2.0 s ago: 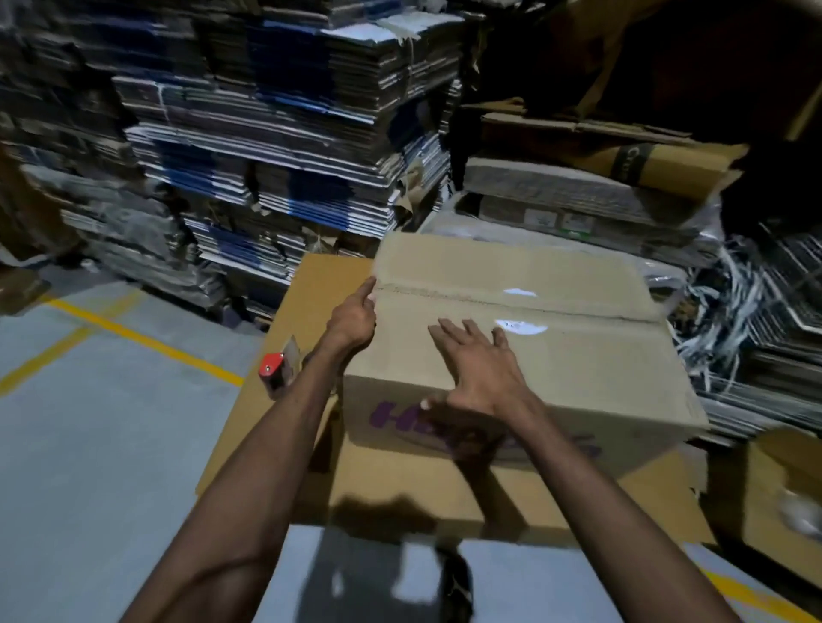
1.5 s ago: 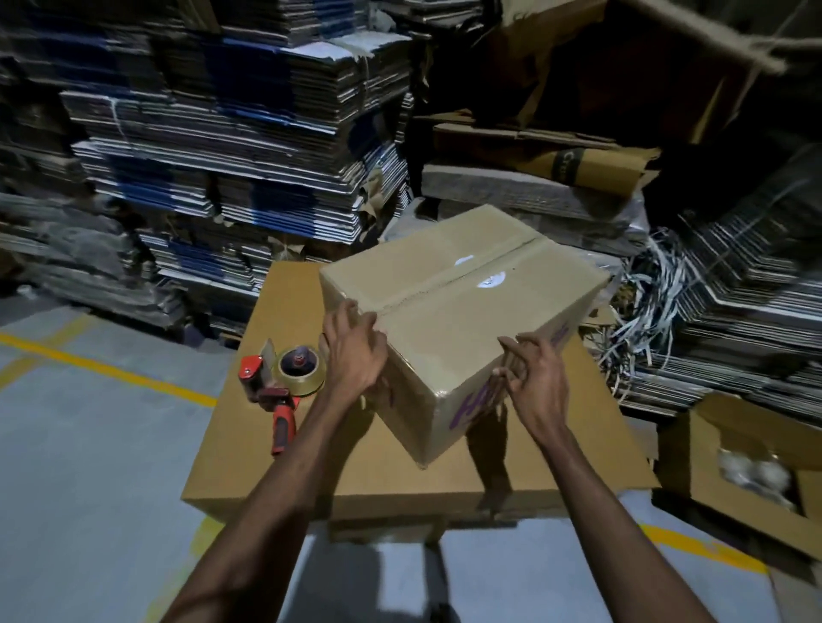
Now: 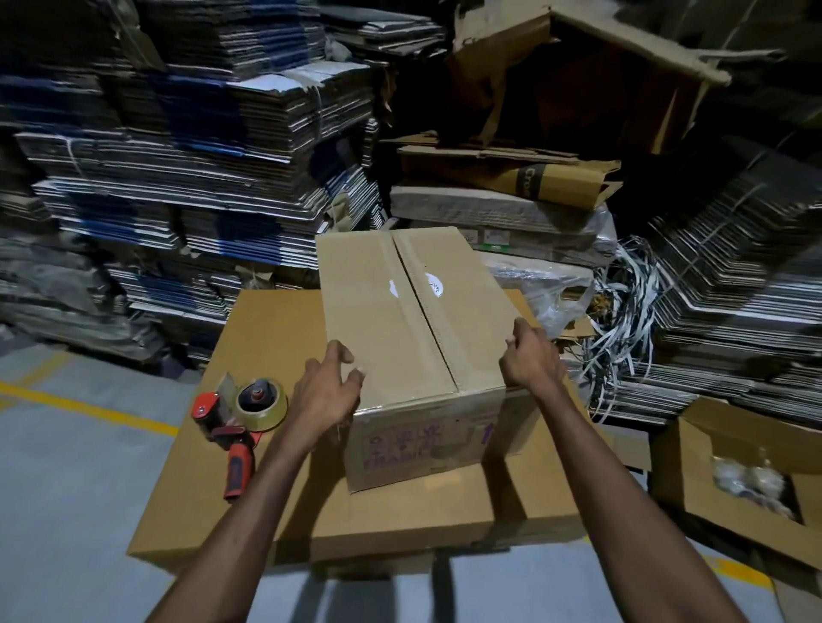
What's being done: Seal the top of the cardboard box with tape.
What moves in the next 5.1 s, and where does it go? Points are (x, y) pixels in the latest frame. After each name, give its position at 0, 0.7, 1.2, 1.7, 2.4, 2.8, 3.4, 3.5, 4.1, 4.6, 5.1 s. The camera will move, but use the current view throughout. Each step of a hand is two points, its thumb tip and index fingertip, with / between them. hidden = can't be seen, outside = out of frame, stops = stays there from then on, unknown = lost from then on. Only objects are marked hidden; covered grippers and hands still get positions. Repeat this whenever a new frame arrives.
cardboard box with purple Happilo lettering: (421, 347) (417, 344) (430, 332) (444, 323) (433, 325) (421, 330) (413, 321) stops
red tape dispenser with clear tape roll: (238, 424) (238, 424) (238, 424) (247, 409) (240, 411) (202, 378) (203, 255) (216, 241) (272, 196) (297, 190) (288, 199)
left hand: (361, 367)/(349, 359) (349, 307)/(341, 291) (394, 333)/(381, 316) (282, 400)/(239, 396) (251, 445)/(224, 445) (204, 401)/(205, 408) (231, 282)/(228, 291) (249, 261)/(246, 272) (302, 219)/(288, 233) (317, 216)/(305, 230) (308, 226)/(295, 234)
right hand: (508, 344)/(515, 335) (451, 283)/(470, 280) (420, 268)/(423, 261) (306, 330)/(307, 287) (255, 320)/(270, 306) (237, 352)/(252, 342) (282, 269)/(270, 269) (290, 236)/(277, 229) (350, 223)/(346, 209) (348, 191)/(343, 180) (342, 252)/(347, 238)

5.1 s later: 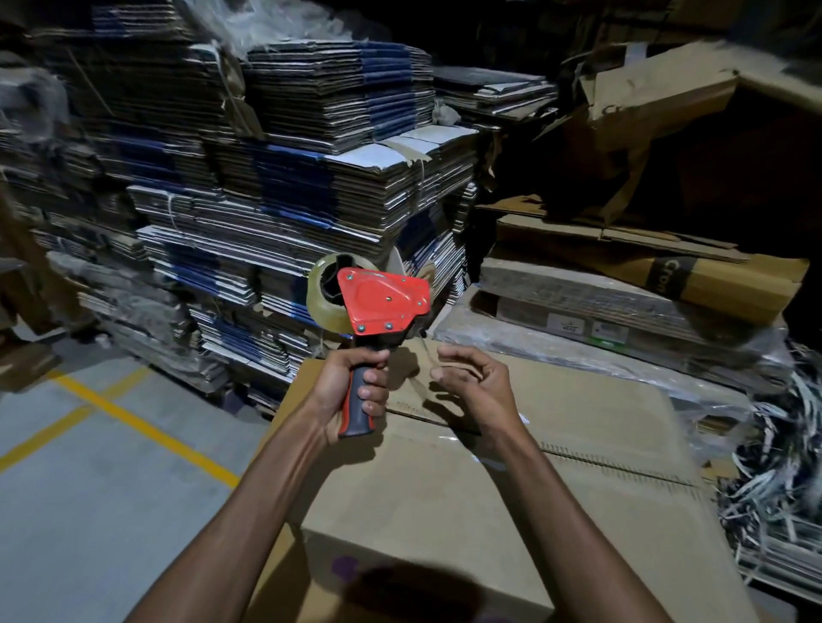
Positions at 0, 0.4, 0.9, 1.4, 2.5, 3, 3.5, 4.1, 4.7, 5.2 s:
red tape dispenser with clear tape roll: (371, 312) (390, 297) (404, 321) (343, 325) (347, 349) (348, 344) (324, 398) (285, 462) (258, 494) (231, 576)
left hand: (393, 356)/(375, 366) (399, 359)/(380, 360) (383, 380)/(375, 385) (340, 381)/(333, 376) (336, 400)/(346, 405) (334, 393)/(345, 403) (297, 456)/(307, 464) (243, 536)/(260, 544) (227, 575)/(228, 587) outside
right hand: (429, 380)/(438, 360) (447, 351)/(402, 380) (445, 348)/(436, 352) (415, 301)/(417, 312) (402, 335)/(412, 336) (382, 352)/(391, 339) (382, 347)/(401, 339) (370, 377)/(360, 361) (334, 470)/(331, 474) (337, 477)/(319, 459)

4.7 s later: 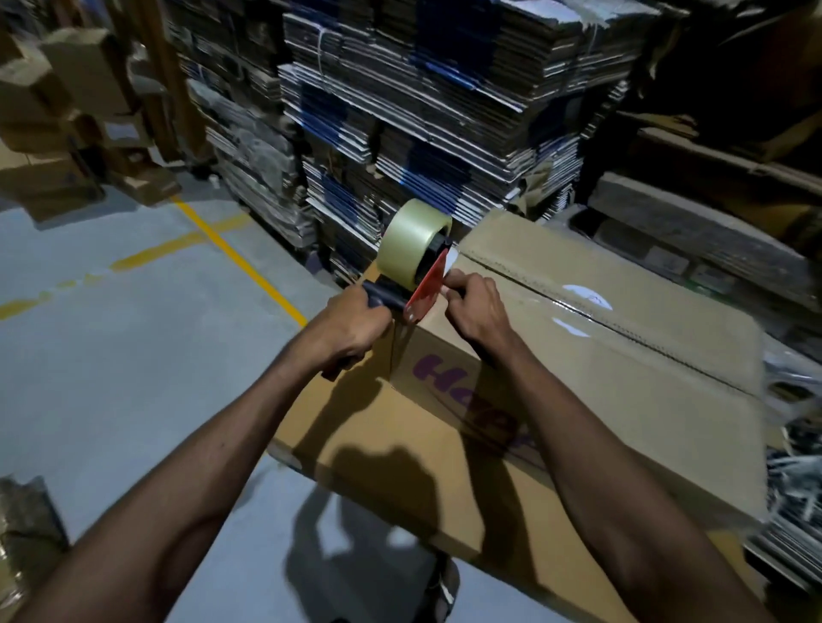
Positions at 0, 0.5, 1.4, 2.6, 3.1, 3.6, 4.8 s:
red tape dispenser with clear tape roll: (411, 267) (375, 324) (385, 347) (345, 376) (327, 366) stops
left hand: (376, 316)/(377, 323) (343, 383)/(340, 387) (348, 396)/(340, 399) (348, 388)/(323, 355) (383, 306)/(400, 312) (399, 293)/(404, 299) (456, 260)/(446, 276)
right hand: (446, 291)/(439, 296) (444, 300)/(430, 285) (379, 332)/(404, 308) (412, 344)/(413, 310) (420, 317)/(418, 311) (419, 280)/(428, 297) (462, 221)/(470, 244)

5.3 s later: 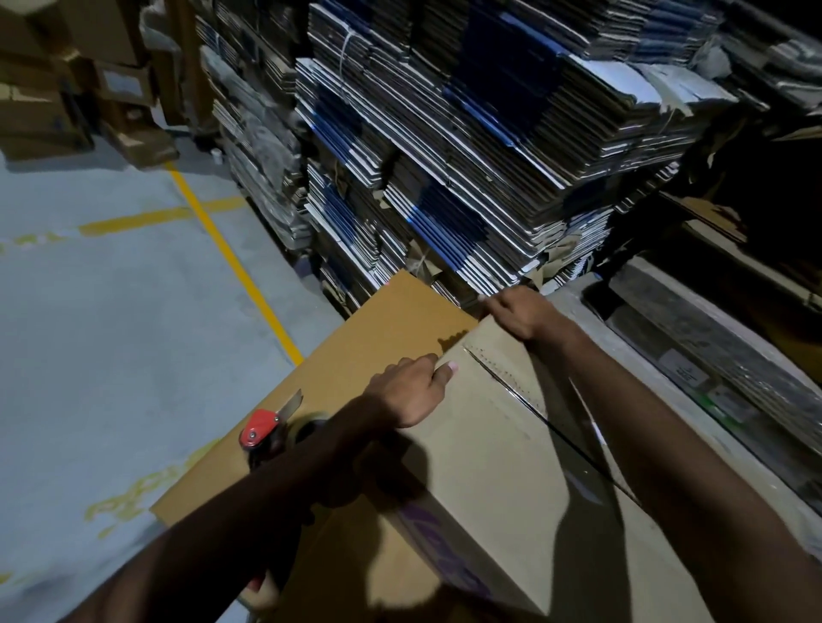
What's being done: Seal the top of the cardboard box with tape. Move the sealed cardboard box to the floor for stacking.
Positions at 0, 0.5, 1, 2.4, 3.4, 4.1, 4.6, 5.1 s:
cardboard box with purple Happilo lettering: (559, 482) (559, 482) (543, 480) (545, 572) outside outside outside outside
left hand: (454, 361)/(439, 368) (454, 357)/(437, 366) (462, 365)/(443, 345) (496, 563)/(490, 497) outside/(699, 568) outside unknown
right hand: (477, 292)/(493, 319) (499, 275)/(506, 292) (605, 364)/(612, 372) outside/(749, 599) outside unknown

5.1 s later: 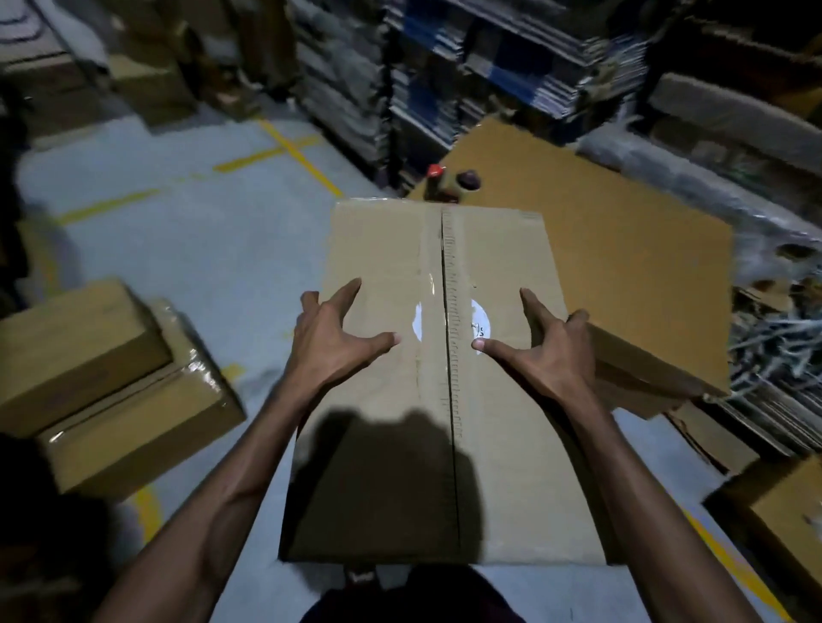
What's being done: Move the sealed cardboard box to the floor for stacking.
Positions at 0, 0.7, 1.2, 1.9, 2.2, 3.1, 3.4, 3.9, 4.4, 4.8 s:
cardboard box with purple Happilo lettering: (446, 379) (252, 382) (142, 365) (124, 463) (157, 485) (173, 511) (181, 550) stops
left hand: (398, 334)/(356, 278) (177, 373)/(98, 364) (67, 366)/outside (84, 463)/(37, 530) (115, 493)/(94, 539) (162, 487)/(154, 530) (152, 477)/(122, 509) (205, 442)/(197, 482) (355, 539)/(371, 583) outside
right hand: (472, 336)/(525, 286) (239, 333)/(252, 276) (114, 311)/(89, 263) (68, 414)/(9, 415) (112, 451)/(66, 460) (160, 480)/(133, 480) (132, 460)/(108, 469) (165, 439)/(140, 470) (300, 563)/(292, 610) outside

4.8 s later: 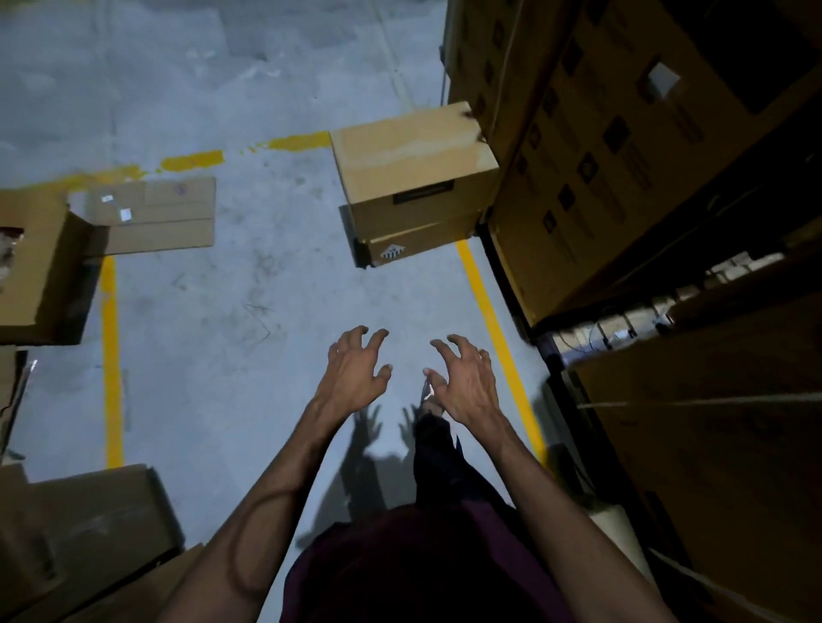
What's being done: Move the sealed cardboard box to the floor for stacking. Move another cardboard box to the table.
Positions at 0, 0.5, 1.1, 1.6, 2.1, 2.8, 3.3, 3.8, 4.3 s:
plain brown cardboard box with pale torn seam: (414, 164) (414, 164) (414, 164) (414, 164) (407, 168) (409, 192) (410, 199) (378, 297) (251, 482)
left hand: (387, 365)/(381, 331) (387, 204)/(377, 183) (357, 90)/(359, 88) (376, 62)/(385, 55) (395, 90)/(403, 94) (403, 126)/(422, 109) (397, 98)/(433, 82) (364, 176)/(420, 176) (234, 393)/(284, 449)
right hand: (430, 364)/(437, 341) (431, 196)/(438, 182) (395, 104)/(410, 100) (404, 96)/(417, 99) (410, 121)/(422, 129) (409, 150)/(441, 156) (389, 126)/(420, 151) (325, 218)/(326, 274) (130, 437)/(21, 541)

